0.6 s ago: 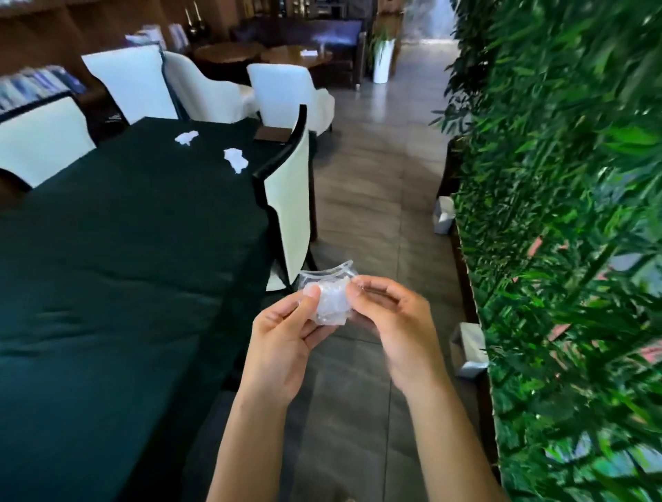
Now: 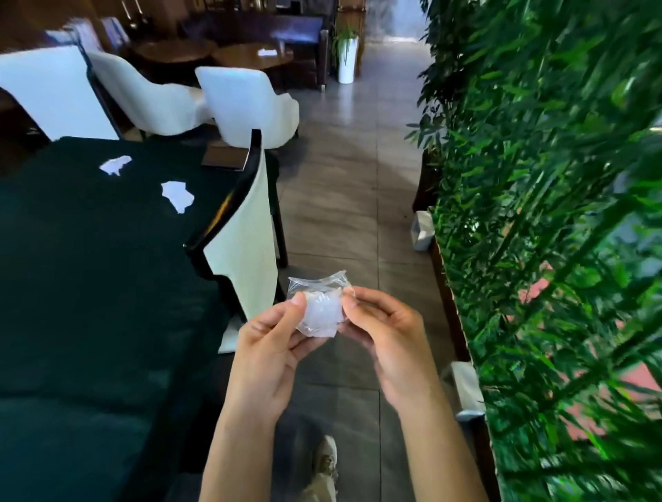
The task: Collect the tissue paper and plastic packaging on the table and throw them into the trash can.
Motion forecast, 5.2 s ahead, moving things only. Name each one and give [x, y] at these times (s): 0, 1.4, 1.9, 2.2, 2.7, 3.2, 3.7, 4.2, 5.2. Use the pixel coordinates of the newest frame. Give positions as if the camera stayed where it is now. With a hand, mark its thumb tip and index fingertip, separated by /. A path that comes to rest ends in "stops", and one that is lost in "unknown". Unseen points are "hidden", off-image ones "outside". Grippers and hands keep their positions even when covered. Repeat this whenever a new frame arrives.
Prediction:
clear plastic packaging: [320, 303] [334, 90] [279, 77] [217, 88] [162, 134] [165, 140] [149, 131] [129, 130] [110, 120]
larger crumpled white tissue: [177, 196] [177, 196] [177, 196] [177, 196] [177, 196] [169, 186] [153, 129] [136, 128] [121, 121]
smaller twisted white tissue: [115, 165] [115, 165] [115, 165] [115, 165] [115, 165] [115, 165] [115, 165] [115, 165] [137, 161]
left hand: [299, 299]/[320, 301] [325, 87]/[332, 90] [271, 77]/[279, 81] [210, 85]/[216, 87] [160, 135]/[162, 134] [164, 142]/[163, 138] [148, 122]/[148, 124] [129, 125]/[129, 128] [110, 123]/[111, 119]
right hand: [344, 302]/[342, 293] [345, 92]/[344, 84] [289, 76]/[288, 71] [227, 88]/[225, 85] [180, 172]/[172, 175] [177, 185]/[180, 187] [156, 138]/[146, 138] [132, 128]/[124, 134] [125, 151]/[119, 150]

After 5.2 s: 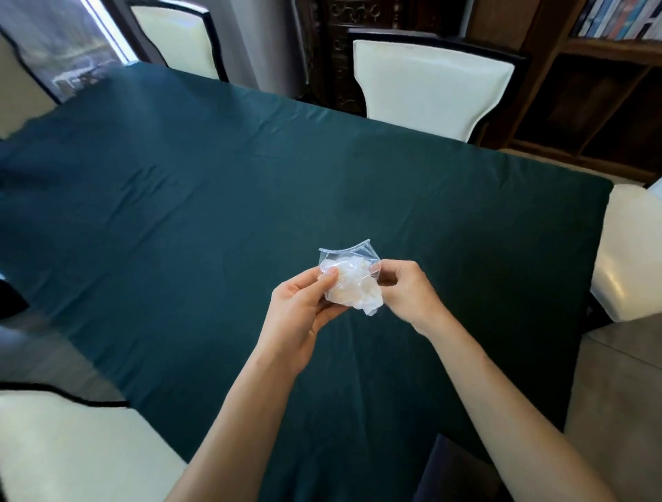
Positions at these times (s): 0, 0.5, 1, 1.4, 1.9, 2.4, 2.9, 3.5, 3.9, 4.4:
clear plastic packaging: [350, 269] [11, 415] outside outside outside outside outside outside outside outside
smaller twisted white tissue: [291, 315] [118, 363] outside outside outside outside outside outside outside outside
left hand: [335, 271]/[353, 271] outside/[19, 402] outside outside outside outside outside outside outside outside
right hand: [366, 292]/[359, 282] [12, 423]/[30, 408] outside outside outside outside outside outside outside outside

